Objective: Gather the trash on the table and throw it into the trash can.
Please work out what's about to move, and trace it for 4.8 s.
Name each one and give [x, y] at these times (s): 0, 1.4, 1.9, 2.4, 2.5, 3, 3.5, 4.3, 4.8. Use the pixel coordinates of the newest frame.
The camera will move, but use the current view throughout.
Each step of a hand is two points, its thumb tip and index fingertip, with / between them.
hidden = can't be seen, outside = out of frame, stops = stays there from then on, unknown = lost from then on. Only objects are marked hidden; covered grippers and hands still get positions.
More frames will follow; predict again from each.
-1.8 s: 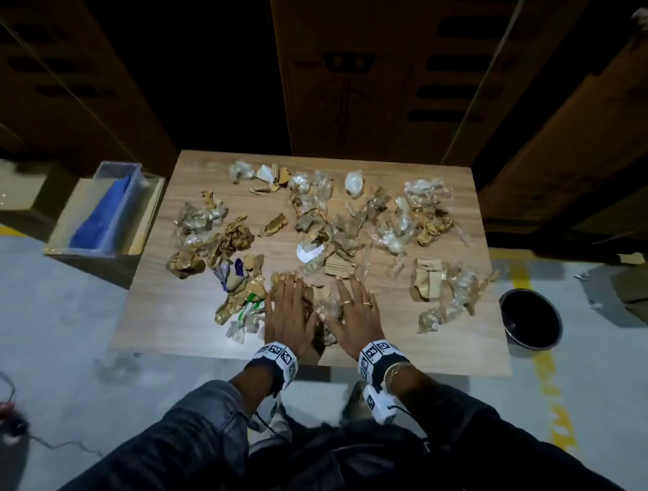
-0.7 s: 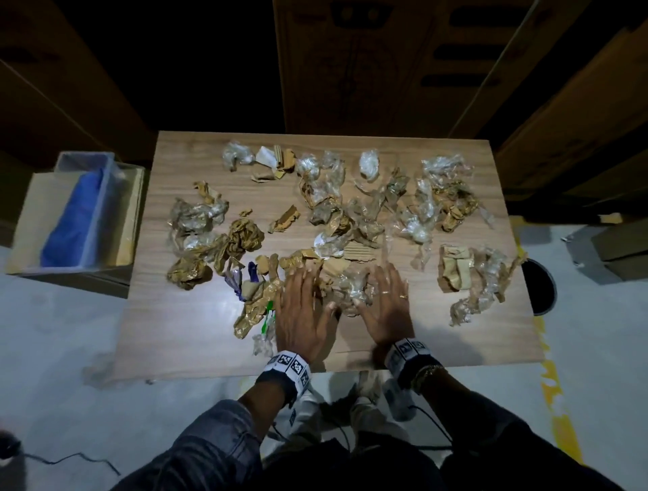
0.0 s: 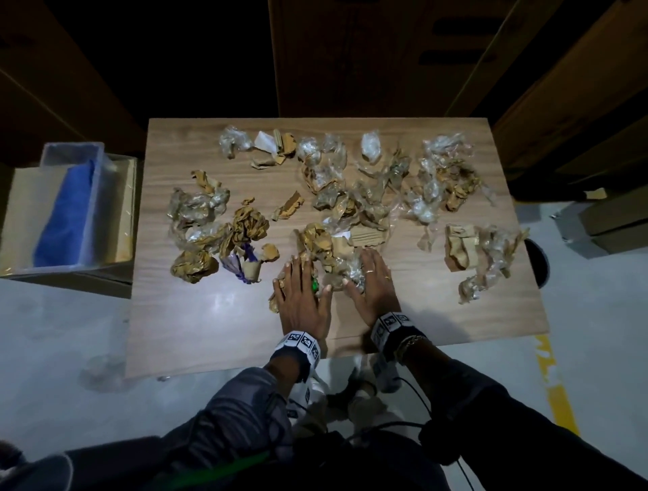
heap of crumpled paper and plastic scraps: [334, 223] [357, 216] [370, 221] [371, 218] [371, 218] [369, 217] [359, 223] [353, 224] [343, 224]
green and clear wrapper: [314, 286] [318, 293] [318, 293] [318, 293] [318, 293] [318, 293] [309, 300] [323, 287] [319, 291]
left hand: [326, 286]/[308, 259] [369, 273]/[346, 249] [401, 271]/[378, 250] [406, 269]/[384, 245] [405, 270]/[381, 247] [394, 265]/[370, 242] [365, 279]/[333, 261] [336, 292]/[306, 276] [300, 294]/[273, 270]
right hand: [346, 281]/[364, 250] [400, 270]/[406, 241] [447, 269]/[444, 239] [475, 253]/[505, 232] [468, 251]/[493, 229] [404, 251]/[420, 221] [410, 272]/[423, 236] [383, 273]/[397, 241] [358, 282]/[373, 245]

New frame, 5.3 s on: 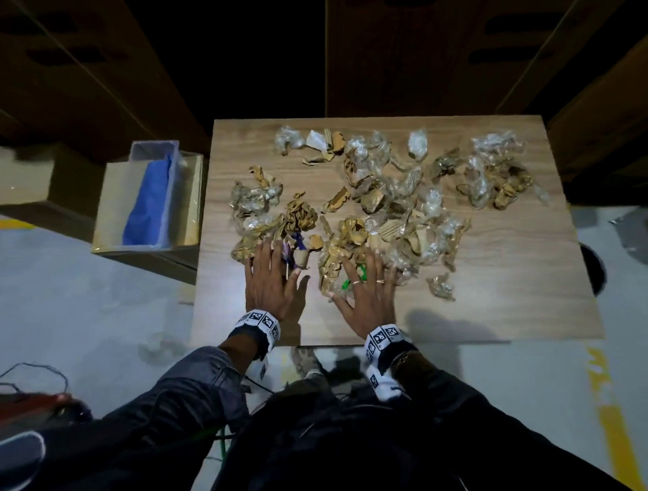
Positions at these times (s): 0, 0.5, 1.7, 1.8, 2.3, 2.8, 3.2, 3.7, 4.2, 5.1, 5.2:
heap of crumpled paper and plastic scraps: [375, 213] [372, 210] [359, 218] [360, 217] [355, 211] [357, 211] [367, 205] [372, 203] [387, 209] [401, 225] [399, 226]
green and clear wrapper: [353, 280] [346, 276] [360, 276] [361, 275] [350, 285] [363, 269] [362, 278] stops
left hand: [294, 268]/[277, 242] [283, 254]/[269, 229] [290, 226]/[276, 203] [296, 229]/[282, 206] [308, 234]/[294, 211] [330, 258]/[311, 223] [340, 253]/[318, 220] [382, 244]/[361, 213] [436, 246]/[414, 216] [479, 273]/[456, 239] [481, 272]/[457, 239]
right hand: [333, 294]/[347, 256] [332, 276]/[352, 241] [387, 255]/[411, 242] [377, 252]/[410, 236] [370, 247]/[398, 231] [346, 261]/[385, 242] [380, 262]/[415, 238] [427, 246]/[452, 223] [446, 247]/[457, 217] [508, 251]/[520, 221] [512, 248]/[525, 220]

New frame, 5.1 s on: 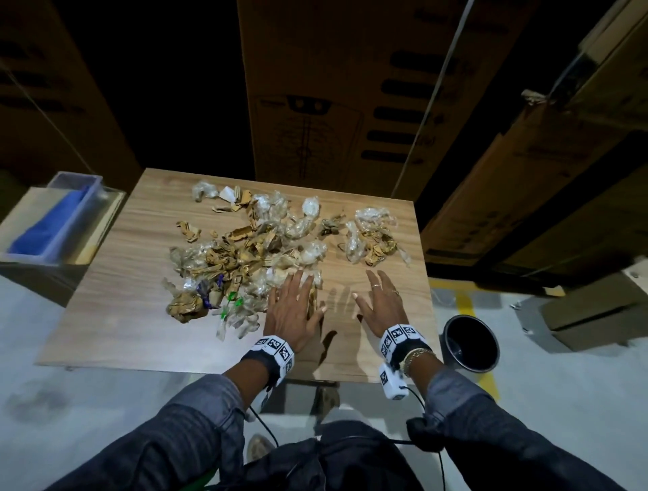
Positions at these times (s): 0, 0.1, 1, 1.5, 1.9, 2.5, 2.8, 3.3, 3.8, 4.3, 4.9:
heap of crumpled paper and plastic scraps: [253, 255] [251, 256] [266, 248] [270, 247] [272, 248] [267, 244] [264, 244] [260, 250] [263, 250] [268, 250] [274, 252]
bunch of clear plastic and brown tape: [370, 238] [370, 238] [367, 236] [334, 255] [336, 258] [331, 258] [335, 259] [333, 263] [333, 263] [339, 260] [334, 265]
white plastic ball: [311, 207] [311, 207] [311, 207] [311, 207] [311, 207] [311, 207] [311, 207] [309, 209] [302, 216] stops
left hand: [322, 306]/[308, 277] [323, 306]/[310, 277] [333, 279]/[316, 258] [324, 286]/[309, 262] [320, 284]/[303, 261] [312, 271]/[290, 253] [303, 264]/[281, 245] [279, 262]/[260, 244] [281, 260]/[258, 242] [277, 270]/[253, 250] [273, 288]/[247, 267]
right hand: [357, 294]/[369, 272] [360, 293]/[374, 271] [364, 251]/[374, 231] [333, 276]/[336, 253] [347, 248]/[356, 227] [337, 243]/[343, 223] [335, 230]/[337, 208] [314, 213]/[311, 193] [307, 219]/[301, 201] [343, 251]/[348, 232] [346, 260]/[357, 242]

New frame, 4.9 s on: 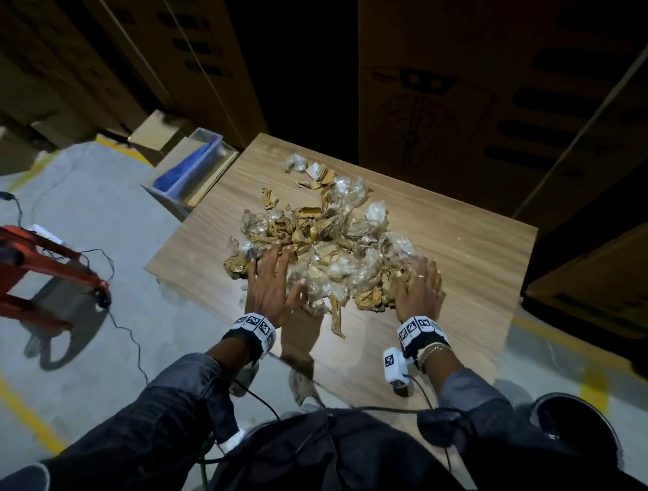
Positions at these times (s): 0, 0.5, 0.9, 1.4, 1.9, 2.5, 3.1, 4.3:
heap of crumpled paper and plastic scraps: [319, 243] [319, 244] [304, 237] [301, 241] [293, 242] [288, 230] [293, 223] [304, 231]
green and clear wrapper: [265, 286] [263, 286] [261, 286] [254, 291] [245, 288] stops
left hand: [301, 279]/[286, 251] [290, 271]/[280, 243] [259, 263]/[255, 232] [254, 280]/[257, 240] [245, 269]/[244, 224] [229, 220]/[238, 186] [260, 221]/[275, 194] [296, 188]/[312, 171]
right hand: [400, 275]/[424, 259] [358, 288]/[391, 270] [324, 277]/[362, 261] [286, 288]/[329, 281] [266, 282]/[304, 265] [256, 247]/[288, 226] [277, 219]/[300, 203] [318, 196]/[336, 187]

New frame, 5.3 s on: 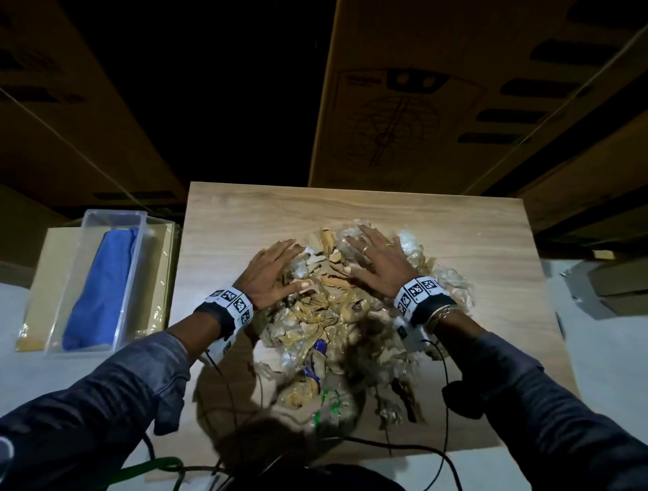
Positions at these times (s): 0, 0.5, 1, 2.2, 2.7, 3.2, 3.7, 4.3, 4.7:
heap of crumpled paper and plastic scraps: [349, 309] [352, 310] [358, 307] [358, 298] [361, 314] [359, 308] [348, 300] [347, 307] [339, 303]
bunch of clear plastic and brown tape: [452, 294] [452, 294] [451, 308] [458, 330] [459, 333] [451, 316] [447, 314] [458, 332] [443, 335]
green and clear wrapper: [328, 411] [328, 411] [328, 411] [332, 386] [329, 390] [326, 395] stops
left hand: [308, 284]/[302, 245] [320, 297]/[306, 258] [315, 344]/[297, 300] [360, 393]/[306, 345] [388, 437]/[337, 388] [429, 414]/[386, 372] [429, 376]/[383, 361] [436, 370]/[397, 359] [454, 353]/[419, 333]
right hand: [348, 266]/[349, 235] [378, 261]/[386, 233] [408, 326]/[416, 292] [373, 383]/[406, 345] [426, 398]/[453, 365] [476, 334]/[493, 303] [466, 303]/[475, 264] [465, 326]/[469, 294] [444, 334]/[443, 301]

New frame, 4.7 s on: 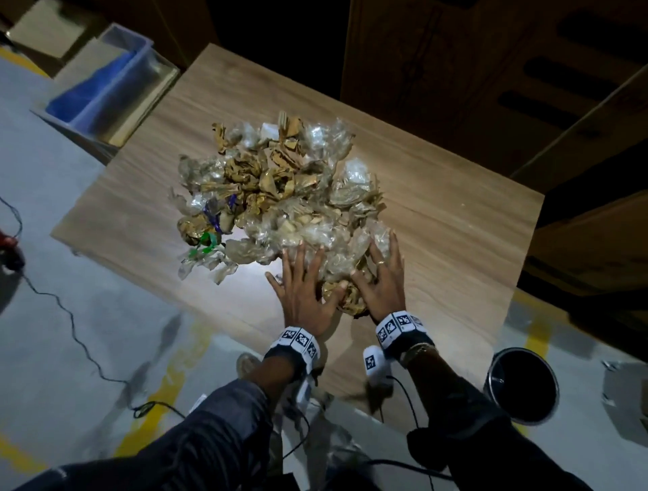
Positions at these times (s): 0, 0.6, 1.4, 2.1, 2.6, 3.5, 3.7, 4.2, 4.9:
bunch of clear plastic and brown tape: [349, 268] [349, 271] [341, 277] [350, 279] [358, 275] [355, 272] [352, 270] [351, 264] [398, 274]
left hand: [343, 282]/[323, 249] [333, 272]/[327, 250] [333, 276]/[333, 251] [342, 278]/[342, 255] [349, 280]/[346, 251] [348, 270]/[354, 248] [344, 269]/[351, 245] [345, 263]/[352, 242] [390, 275]/[403, 245]
right hand: [353, 269]/[369, 237] [360, 264]/[373, 243] [348, 274]/[355, 243] [349, 275]/[365, 251] [366, 281]/[374, 255] [362, 270]/[376, 253] [354, 272]/[362, 250] [353, 262]/[358, 240] [405, 276]/[414, 247]

